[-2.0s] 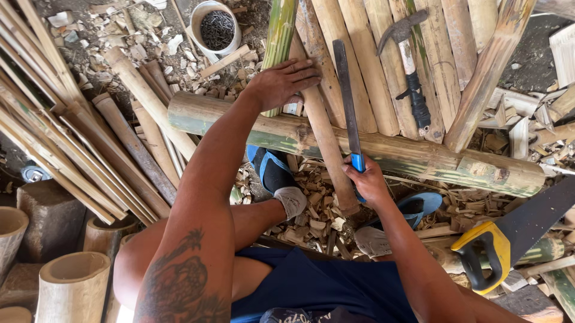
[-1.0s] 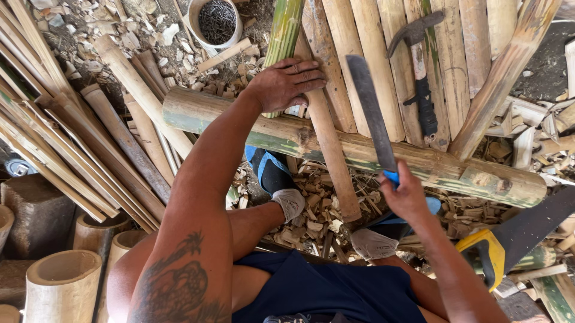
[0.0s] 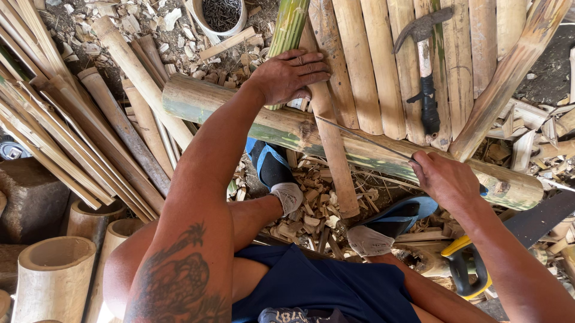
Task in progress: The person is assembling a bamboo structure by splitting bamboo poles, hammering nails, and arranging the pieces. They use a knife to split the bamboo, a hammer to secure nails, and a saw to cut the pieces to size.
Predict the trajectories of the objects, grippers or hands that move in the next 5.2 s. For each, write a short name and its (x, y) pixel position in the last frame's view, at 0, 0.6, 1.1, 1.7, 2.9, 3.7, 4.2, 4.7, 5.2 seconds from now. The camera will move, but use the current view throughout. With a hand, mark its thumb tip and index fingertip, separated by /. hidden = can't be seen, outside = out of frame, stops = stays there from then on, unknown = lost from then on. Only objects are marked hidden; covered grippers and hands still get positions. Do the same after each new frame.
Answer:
machete knife with blue handle: (382, 146) (367, 140) (447, 174) outside (525, 179) (530, 178) outside (562, 182) (530, 180)
long tan bamboo slat: (329, 130) (330, 133) (332, 128) (532, 188) (532, 184) (537, 178) (537, 173) (547, 182) (483, 177)
left hand: (312, 99)/(329, 75) (312, 99)/(329, 76) (312, 103)/(336, 77) (457, 208)/(462, 182) (456, 210)/(450, 193) (446, 205)/(448, 188) (453, 207)/(453, 193) (450, 208)/(448, 197) (451, 191)/(467, 181)
right hand: (413, 166)/(421, 163) (400, 160)/(410, 156) (462, 191)/(465, 185) (532, 239)/(548, 239) (483, 217)/(494, 219) (501, 220)/(511, 218) outside (510, 228)/(525, 225) (485, 222)/(491, 223)

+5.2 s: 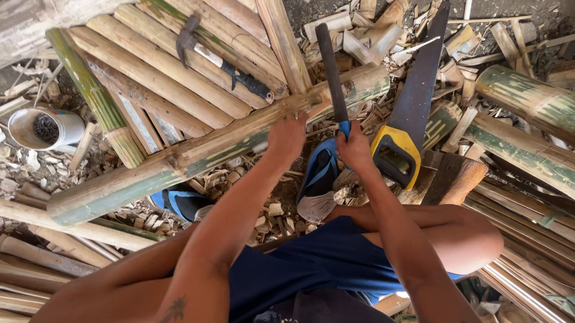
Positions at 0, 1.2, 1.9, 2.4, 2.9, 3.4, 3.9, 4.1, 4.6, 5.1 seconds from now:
machete knife with blue handle: (334, 83) (359, 66) (320, 87) (317, 82) (346, 65) (317, 77) (303, 86) stops
long tan bamboo slat: (305, 106) (315, 98) (315, 105) (314, 102) (312, 102) (283, 128) (149, 153) (141, 153) (136, 148) (144, 150)
left hand: (295, 134)/(301, 117) (301, 130)/(299, 119) (300, 132)/(299, 117) (301, 128)/(301, 114) (294, 127)/(300, 110) (269, 142)/(277, 115) (132, 157)/(145, 140) (128, 156)/(138, 137) (127, 149)/(127, 127) (133, 152)/(137, 130)
right hand: (339, 133)/(346, 129) (349, 129)/(358, 122) (328, 127)/(339, 120) (327, 128)/(339, 122) (337, 122)/(351, 112) (322, 121)/(329, 102) (182, 160)/(179, 144) (167, 166)/(165, 152) (163, 162)/(160, 153) (194, 137)/(191, 133)

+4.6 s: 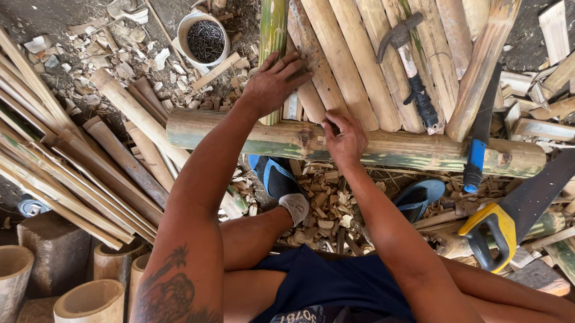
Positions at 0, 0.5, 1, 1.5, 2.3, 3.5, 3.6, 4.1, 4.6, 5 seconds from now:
machete knife with blue handle: (481, 127) (481, 127) (500, 109) (551, 143) (551, 145) (502, 127) (507, 125) (487, 120) stops
long tan bamboo slat: (309, 97) (310, 101) (361, 116) (509, 158) (514, 156) (496, 161) (478, 153) (322, 110) (310, 98) (310, 93)
left hand: (299, 93)/(314, 73) (298, 97)/(316, 80) (332, 101)/(350, 97) (467, 166)/(489, 151) (469, 170)/(478, 156) (465, 165)/(476, 146) (446, 160)/(456, 137) (304, 100)/(325, 92) (297, 92)/(309, 66) (298, 94)/(308, 66)
right hand: (324, 124)/(329, 115) (371, 118)/(371, 114) (482, 150)/(516, 135) (526, 200)/(539, 198) (527, 189)/(546, 190) (487, 174)/(504, 173) (493, 171)/(514, 162) (339, 130)/(347, 112) (326, 125)/(332, 115) (329, 123)/(332, 116)

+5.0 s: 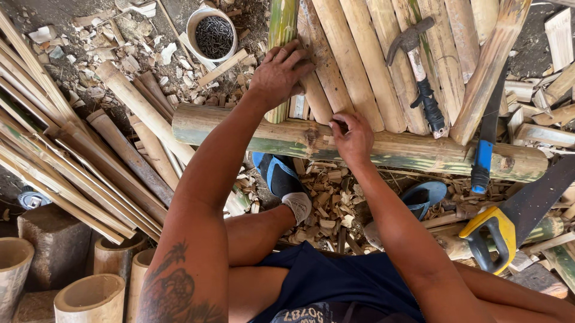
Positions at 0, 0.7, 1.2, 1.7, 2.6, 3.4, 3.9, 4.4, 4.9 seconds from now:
claw hammer with black grip: (420, 74) (420, 74) (420, 74) (420, 74) (422, 64) (354, 146) (363, 138) (379, 134) (381, 125)
long tan bamboo slat: (315, 93) (315, 94) (311, 91) (305, 84) stops
left hand: (302, 94)/(314, 66) (304, 92)/(313, 63) (302, 90)/(310, 63) (215, 47)/(213, 33) (273, 48)/(279, 45) (328, 130)/(327, 120) (327, 129)/(325, 118) (316, 121)/(331, 101) (318, 122)/(330, 104)
right hand: (332, 125)/(336, 118) (330, 122)/(337, 116) (330, 120)/(334, 114) (261, 112)/(261, 93) (420, 100)/(439, 77) (362, 176)/(367, 143) (366, 173)/(375, 143) (381, 170)/(397, 140) (377, 166)/(393, 135)

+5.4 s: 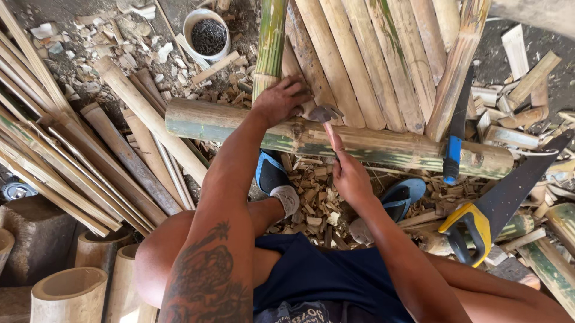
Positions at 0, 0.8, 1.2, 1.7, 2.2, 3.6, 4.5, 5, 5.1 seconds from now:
claw hammer with black grip: (333, 139) (337, 138) (291, 79) (288, 77) (298, 75) (314, 62) (323, 90) (321, 69) (303, 67)
left hand: (302, 116)/(313, 98) (301, 113)/(312, 96) (230, 57)/(236, 43) (213, 41)/(211, 42) (227, 17)/(231, 16) (284, 54)/(280, 50) (291, 62)/(249, 28) stops
right hand: (337, 157)/(345, 128) (338, 159)/(342, 131) (296, 106)/(304, 76) (289, 102)/(296, 75) (297, 104)/(304, 77) (308, 81)/(317, 47) (323, 114)/(333, 85) (306, 88)/(322, 60) (304, 94)/(314, 65)

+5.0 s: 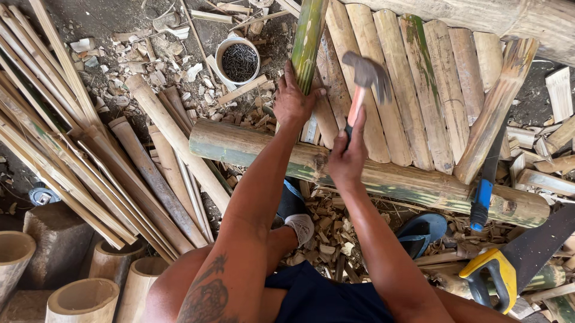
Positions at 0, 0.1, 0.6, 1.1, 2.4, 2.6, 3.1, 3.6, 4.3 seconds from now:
machete knife with blue handle: (489, 170) (489, 170) (489, 170) (489, 170) (489, 170) (489, 170) (490, 155) (566, 178) (507, 174)
claw hammer with black grip: (357, 106) (337, 100) (345, 101) (367, 99) (410, 121) stops
short bamboo slat: (562, 135) (562, 135) (562, 135) (562, 135) outside outside (303, 135) (510, 190) (528, 194)
left hand: (326, 94)/(284, 59) (326, 94)/(284, 59) (326, 93)/(285, 57) (324, 96)/(287, 62) (531, 199)/(543, 196) (522, 182)/(527, 174) (311, 149)/(302, 149) (454, 184)/(465, 172) (483, 189)/(483, 186)
right hand: (340, 127)/(361, 100) (336, 131)/(350, 102) (336, 130)/(346, 98) (368, 128)/(383, 102) outside (574, 155)/outside (448, 177)/(462, 169) (537, 226)/(543, 222) (506, 230)/(524, 227)

